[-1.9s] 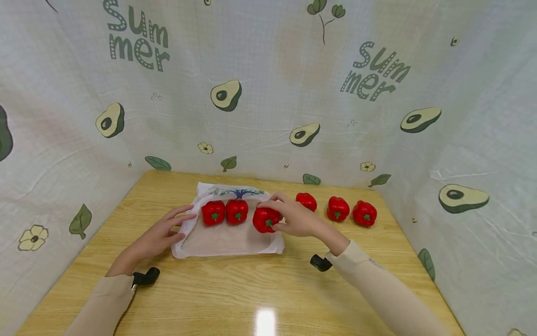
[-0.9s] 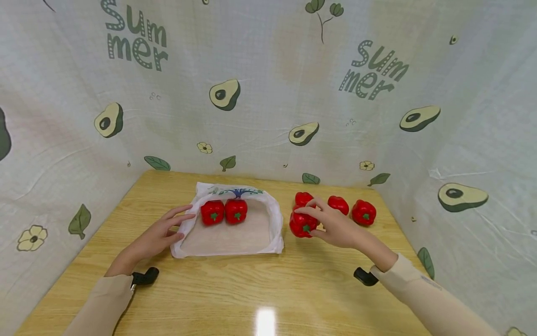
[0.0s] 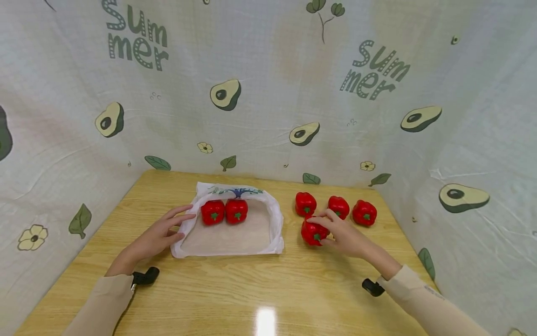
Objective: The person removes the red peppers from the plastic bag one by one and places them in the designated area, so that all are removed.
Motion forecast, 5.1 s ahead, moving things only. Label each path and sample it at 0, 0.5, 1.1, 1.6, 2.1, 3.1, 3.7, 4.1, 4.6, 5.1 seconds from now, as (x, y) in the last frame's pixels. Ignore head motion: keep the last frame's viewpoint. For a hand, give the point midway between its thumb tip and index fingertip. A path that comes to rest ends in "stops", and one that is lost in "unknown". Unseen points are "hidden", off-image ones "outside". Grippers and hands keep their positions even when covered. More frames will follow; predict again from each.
right hand: (317, 234) (316, 237) (316, 238) (317, 239) (319, 235) (279, 214) (251, 209) (242, 209) (234, 210) (233, 212)

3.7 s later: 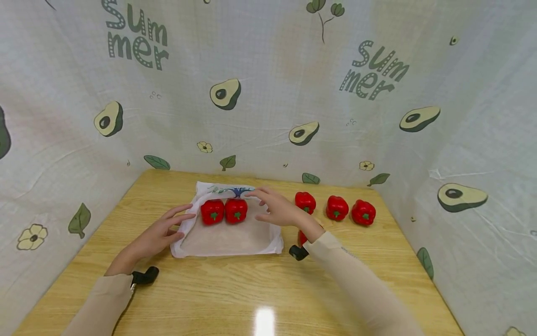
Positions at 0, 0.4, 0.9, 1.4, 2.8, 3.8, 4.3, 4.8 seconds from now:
red bell pepper: (236, 211) (236, 211) (236, 211) (235, 212) (266, 214) (342, 224) (348, 234) (349, 236)
right hand: (250, 208) (242, 208) (234, 210) (233, 211) (268, 217) (347, 228) (353, 238) (353, 240)

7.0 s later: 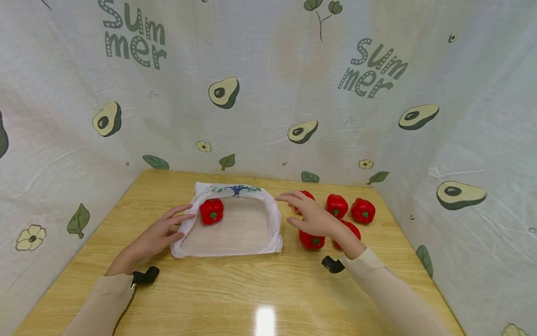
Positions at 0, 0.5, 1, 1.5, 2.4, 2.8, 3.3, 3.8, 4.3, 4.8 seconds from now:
red bell pepper: (211, 211) (211, 211) (211, 211) (211, 211) (211, 211) (214, 211) (224, 217) (243, 217) (276, 209) (317, 209)
right hand: (282, 211) (245, 208) (229, 205) (214, 208) (210, 209) (212, 210) (222, 214) (243, 217) (278, 211) (322, 211)

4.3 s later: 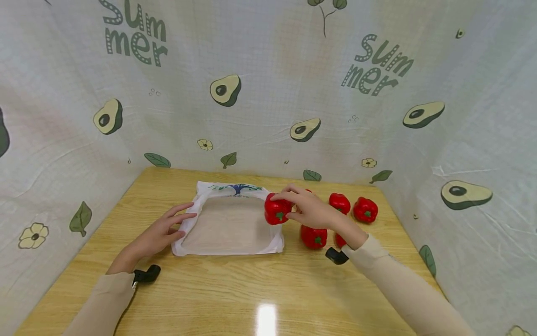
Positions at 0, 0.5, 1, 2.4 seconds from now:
red bell pepper: (278, 208) (319, 208) (350, 214) (379, 237)
right hand: (280, 211) (325, 211) (358, 214) (386, 239)

